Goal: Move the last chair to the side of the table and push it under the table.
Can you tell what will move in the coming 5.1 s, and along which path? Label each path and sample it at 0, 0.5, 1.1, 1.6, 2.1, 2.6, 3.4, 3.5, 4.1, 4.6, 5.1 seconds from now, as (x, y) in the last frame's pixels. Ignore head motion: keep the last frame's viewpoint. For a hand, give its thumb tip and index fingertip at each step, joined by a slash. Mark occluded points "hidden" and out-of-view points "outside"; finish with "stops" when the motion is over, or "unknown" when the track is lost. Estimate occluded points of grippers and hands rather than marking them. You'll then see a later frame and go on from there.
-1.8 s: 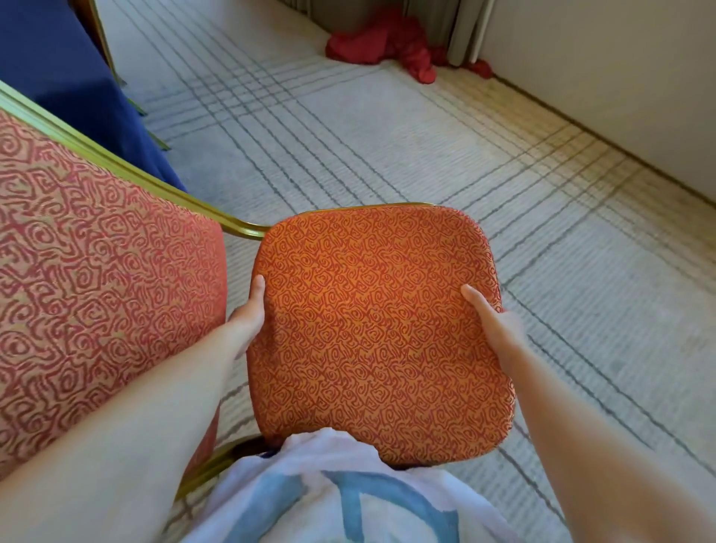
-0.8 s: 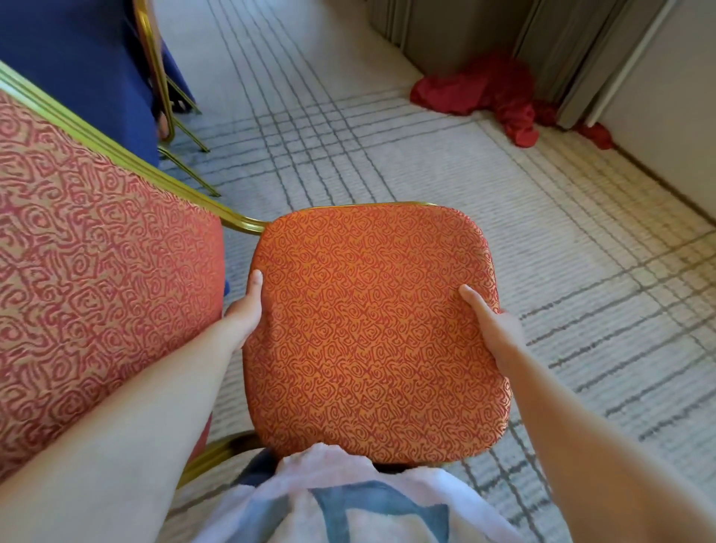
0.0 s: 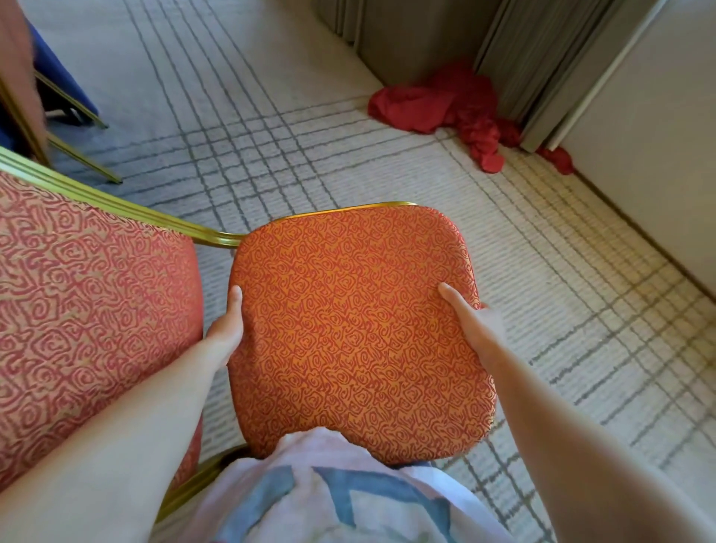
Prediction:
orange patterned chair with gold frame: (285, 334) (273, 253) (237, 148) (190, 139) (197, 125) (246, 125) (272, 146) (268, 155) (258, 198) stops
left hand: (236, 284)/(241, 318) (219, 210)/(233, 251) (172, 139)/(196, 182) (131, 152)/(158, 188) (167, 149)/(198, 176) (257, 148)/(272, 168) (300, 157)/(300, 165) (296, 166)/(298, 172) (283, 204)/(286, 208) (279, 211)/(285, 215) (267, 206)/(279, 208)
right hand: (444, 281)/(448, 305) (385, 163)/(396, 188) (293, 30)/(307, 53) (192, 27)/(210, 47) (112, 43)/(122, 62) (122, 73)/(123, 90) (165, 136)/(161, 147) (164, 152)/(161, 162) (166, 208)/(165, 215) (173, 227)/(171, 232) (176, 216)/(155, 229)

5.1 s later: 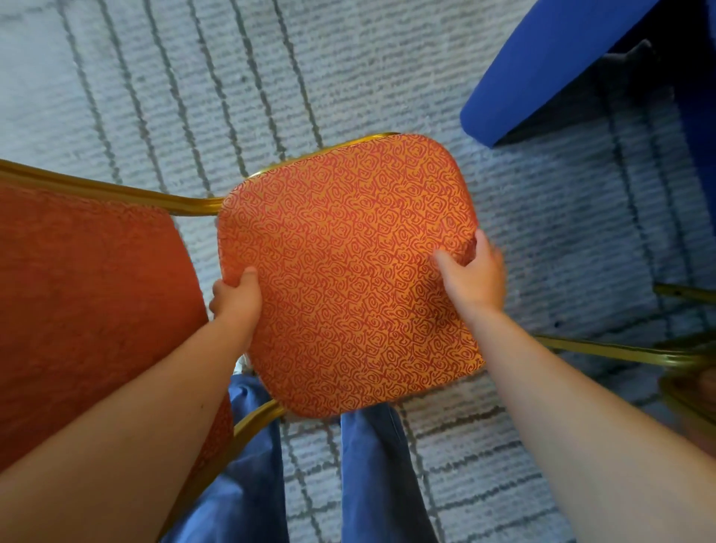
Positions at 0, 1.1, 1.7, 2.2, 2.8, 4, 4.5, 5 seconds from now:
orange patterned chair with gold frame: (280, 297) (224, 336) (224, 336) (224, 336) (224, 336) (225, 327) (273, 318) (453, 257)
left hand: (248, 269)/(231, 282) (53, 399)/outside outside outside outside (37, 231)/(35, 155) (88, 206)/(61, 164) (363, 90)/(273, 75)
right hand: (437, 249)/(475, 233) outside/(391, 497) outside outside outside (121, 484)/(147, 511) (194, 516)/(186, 525) (464, 446)/(399, 468)

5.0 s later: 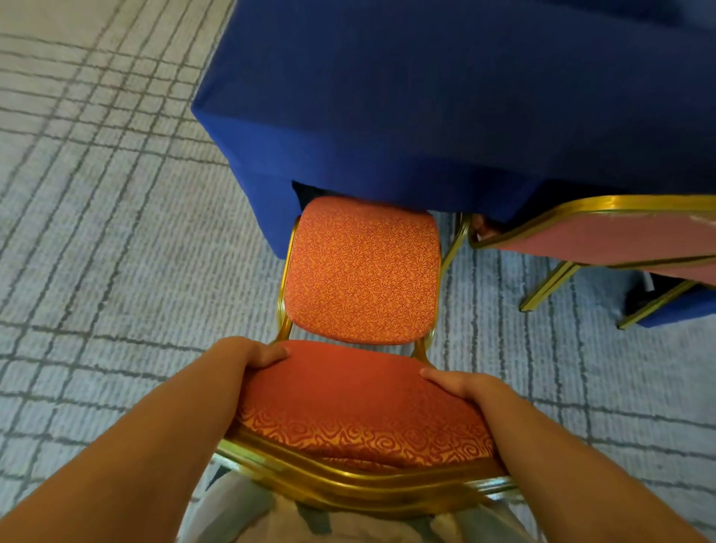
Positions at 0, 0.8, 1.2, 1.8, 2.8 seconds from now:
orange patterned chair with gold frame: (358, 330) (365, 249) (381, 224) (387, 218) (382, 199)
left hand: (290, 347)/(259, 373) (308, 225)/(278, 246) (329, 185)/(305, 196) (345, 174)/(327, 182) (355, 138)/(328, 147)
right hand: (418, 367)/(427, 395) (418, 254)/(420, 284) (435, 202)/(440, 229) (444, 196)/(459, 207) (452, 153)/(456, 167)

